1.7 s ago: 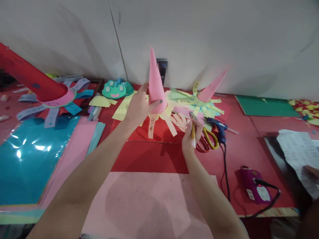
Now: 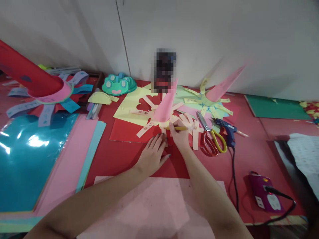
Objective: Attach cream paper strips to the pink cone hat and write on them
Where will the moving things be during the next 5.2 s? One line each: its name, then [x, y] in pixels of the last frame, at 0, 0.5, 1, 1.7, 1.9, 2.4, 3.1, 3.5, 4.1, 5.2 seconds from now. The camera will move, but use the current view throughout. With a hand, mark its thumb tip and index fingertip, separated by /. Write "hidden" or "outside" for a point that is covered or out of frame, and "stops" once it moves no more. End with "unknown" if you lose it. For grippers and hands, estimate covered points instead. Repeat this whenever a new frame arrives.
yellow pen: [181, 129] [180, 128] [180, 129] [182, 131] [180, 131] [179, 132] [183, 130] [186, 129] [191, 131] [198, 130]
left hand: [168, 153]/[167, 141] [167, 153]/[167, 141] [166, 152]/[166, 142] [166, 152]/[166, 144] [166, 152]/[166, 144] [166, 152]/[167, 144] [165, 153]/[168, 144] [161, 157]/[169, 149] [166, 142]/[169, 137] [164, 113]/[162, 94]
right hand: [170, 121]/[173, 129] [169, 122]/[172, 128] [168, 122]/[172, 130] [171, 123]/[176, 133] [170, 125]/[174, 133] [168, 125]/[172, 134] [173, 123]/[177, 132] [176, 122]/[178, 130] [186, 121]/[184, 122] [199, 119]/[194, 114]

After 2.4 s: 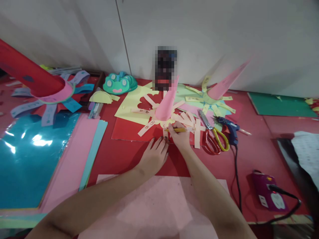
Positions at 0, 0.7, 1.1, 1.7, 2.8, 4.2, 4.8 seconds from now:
yellow pen: [180, 130] [184, 128] [187, 128] [193, 130] [200, 128] [192, 132] [185, 128]
left hand: [167, 151]/[168, 143] [167, 151]/[169, 143] [163, 155]/[170, 148] [168, 141]/[170, 135] [165, 111]/[163, 93] [167, 143]/[173, 137] [167, 147]/[171, 138]
right hand: [169, 123]/[173, 132] [174, 121]/[178, 130] [177, 120]/[179, 129] [187, 119]/[186, 120] [201, 117]/[196, 112] [190, 124]/[189, 125] [184, 121]/[183, 120]

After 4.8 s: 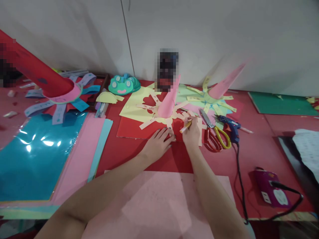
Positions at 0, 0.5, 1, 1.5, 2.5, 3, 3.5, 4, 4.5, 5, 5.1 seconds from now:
yellow pen: [187, 125] [195, 131] [183, 122] [187, 124] [182, 126] [184, 127] [186, 128] [188, 129] [179, 132] [181, 127] [184, 125]
left hand: [170, 144]/[174, 136] [168, 146]/[173, 137] [169, 145]/[170, 137] [169, 145]/[171, 135] [163, 134]/[162, 126] [159, 130]/[156, 120] [160, 130]/[157, 119] [165, 137]/[166, 126] [166, 138]/[167, 133] stops
right hand: [186, 119]/[185, 119] [191, 121]/[185, 116] [177, 115]/[174, 120] [174, 117]/[177, 124] [179, 117]/[180, 113] unknown

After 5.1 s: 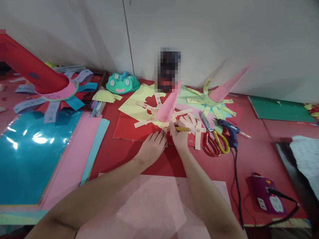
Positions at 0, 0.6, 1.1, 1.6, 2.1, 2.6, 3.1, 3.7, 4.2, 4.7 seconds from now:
yellow pen: [183, 129] [180, 129] [178, 130] [186, 128] [183, 128] [182, 138] [181, 138] [191, 139] [200, 134] [192, 135]
left hand: [163, 142]/[166, 135] [163, 142]/[165, 135] [163, 142]/[165, 136] [163, 142]/[165, 136] [163, 152]/[167, 144] [164, 152]/[166, 145] [164, 152]/[166, 145] [164, 152]/[166, 144] [163, 152]/[167, 144] [170, 148]/[167, 144]
right hand: [169, 121]/[172, 129] [169, 122]/[172, 129] [169, 124]/[172, 131] [174, 121]/[176, 129] [171, 121]/[174, 129] [170, 130]/[175, 139] [170, 131]/[174, 139] [180, 128]/[182, 136] [196, 124]/[193, 122] [185, 127]/[187, 123]

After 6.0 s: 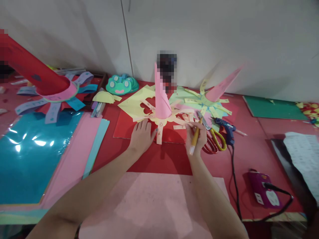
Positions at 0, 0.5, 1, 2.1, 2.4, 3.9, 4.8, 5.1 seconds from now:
pink cone hat with cream strips: [162, 106] [158, 109] [163, 109] [164, 113] [160, 111] [159, 112] [157, 113] [159, 117]
yellow pen: [195, 137] [190, 141] [182, 136] [176, 138] [176, 137] hidden [181, 135] [181, 136]
yellow paper sheet with flower cutout: [138, 104] [138, 104] [137, 101] [141, 99] [139, 98] [136, 96] stops
left hand: [154, 129]/[151, 126] [149, 129]/[151, 125] [149, 125]/[149, 118] [158, 128]/[156, 116] [148, 121]/[150, 111] [142, 121]/[144, 106] [144, 118]/[143, 107] [143, 117]/[145, 111]
right hand: [187, 126]/[191, 125] [181, 129]/[183, 127] [175, 133]/[176, 128] [174, 137]/[171, 130] [172, 135]/[171, 130] unknown

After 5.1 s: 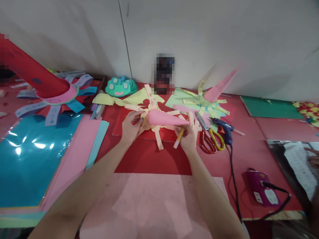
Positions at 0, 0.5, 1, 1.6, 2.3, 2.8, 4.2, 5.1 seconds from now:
pink cone hat with cream strips: [158, 118] [166, 122] [161, 113] stops
yellow pen: [180, 136] [184, 138] [182, 133] [182, 133] [179, 133] [182, 133] [178, 126] [177, 128]
left hand: [142, 118]/[144, 112] [146, 120]/[152, 114] [150, 126]/[155, 120] [159, 134]/[158, 125] [158, 134]/[158, 126] [154, 136]/[162, 131] [159, 138]/[159, 129] [159, 139]/[159, 127]
right hand: [176, 128]/[178, 126] [179, 130]/[182, 127] [182, 132]/[181, 126] [182, 130]/[181, 127] [178, 130]/[178, 127] [182, 132]/[182, 128] [168, 122]/[171, 129] [167, 123]/[170, 130]

